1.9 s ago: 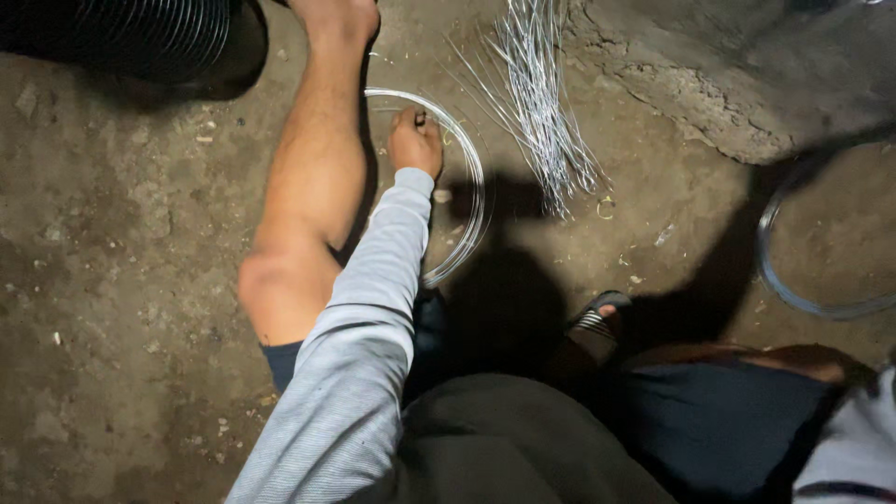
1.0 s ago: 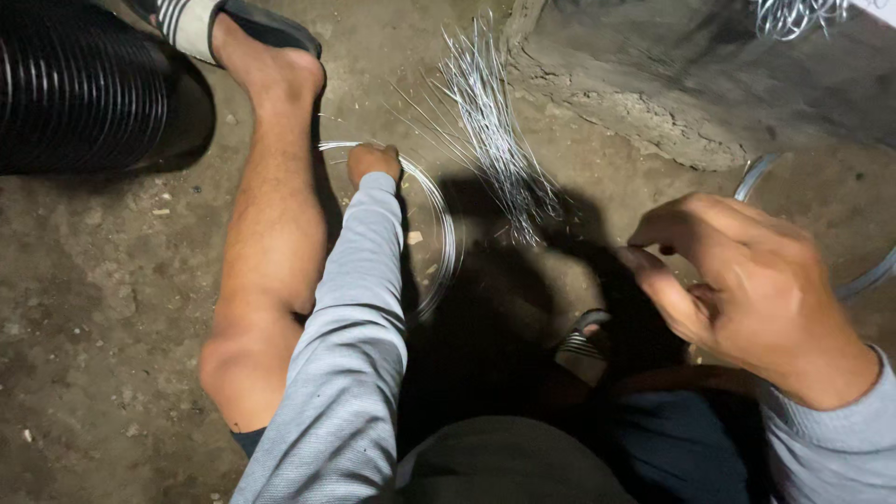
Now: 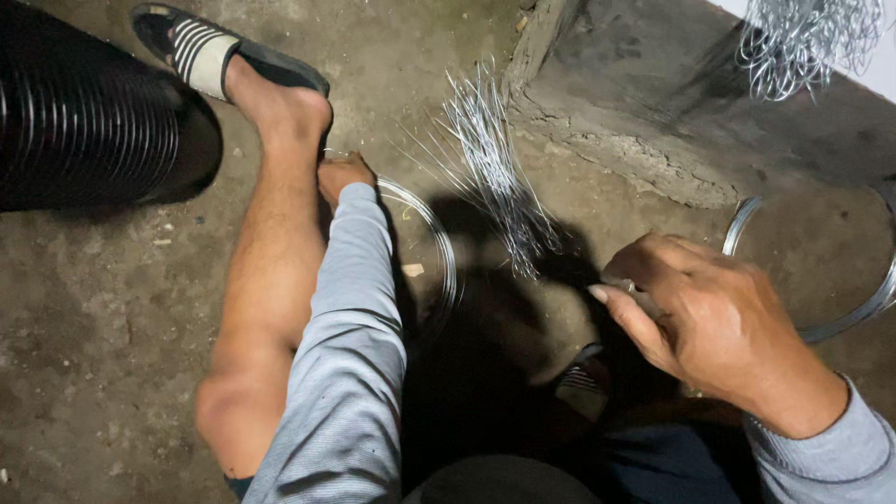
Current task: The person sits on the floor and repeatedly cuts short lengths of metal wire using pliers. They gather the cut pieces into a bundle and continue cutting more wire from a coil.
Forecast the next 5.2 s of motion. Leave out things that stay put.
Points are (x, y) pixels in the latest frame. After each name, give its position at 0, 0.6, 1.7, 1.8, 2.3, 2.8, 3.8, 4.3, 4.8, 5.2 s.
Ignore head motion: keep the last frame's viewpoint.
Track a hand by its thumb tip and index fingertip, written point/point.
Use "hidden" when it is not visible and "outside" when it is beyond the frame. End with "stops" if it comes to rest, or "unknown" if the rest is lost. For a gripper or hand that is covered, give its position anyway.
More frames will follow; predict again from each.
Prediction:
small bunch of cut wire strands: hidden hidden hidden hidden hidden (631, 276) (748, 283) (748, 278) (753, 292) (608, 368)
left hand: (354, 154)/(344, 164) (383, 167)/(368, 171) (356, 155)/(348, 163) (355, 152)/(351, 159) (337, 119)/(330, 113) (623, 278)/(627, 260) (553, 255)/(551, 240) (563, 239)/(560, 228) (647, 250)/(656, 231) (598, 362)/(603, 336)
right hand: (602, 298)/(616, 286) (591, 299)/(605, 280) (592, 299)/(607, 275) (593, 298)/(610, 278) (610, 290)/(618, 269) (672, 282)/(666, 266) (745, 297)/(752, 288) (747, 293)/(760, 296) (761, 311)/(761, 299) (625, 374)/(628, 359)

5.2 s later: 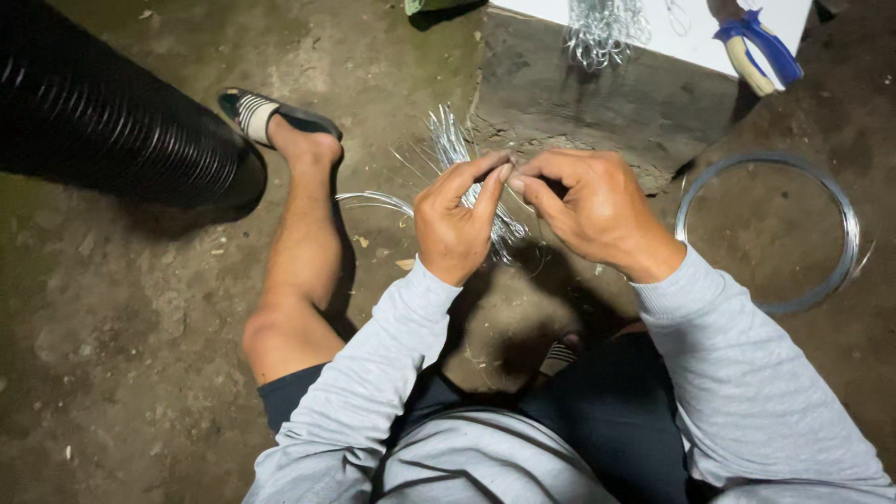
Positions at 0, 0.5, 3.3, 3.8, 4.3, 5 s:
small bunch of cut wire strands: (510, 179) (479, 184) (434, 172) (428, 184) (432, 181) (432, 152)
left hand: (501, 171)/(500, 152) (463, 200)/(489, 193) (411, 210)/(441, 203) (418, 219)/(447, 208) (417, 229)/(443, 222) (382, 246)/(410, 242)
right hand: (520, 181)/(524, 178) (491, 142)/(491, 145) (497, 44)/(491, 59) unknown

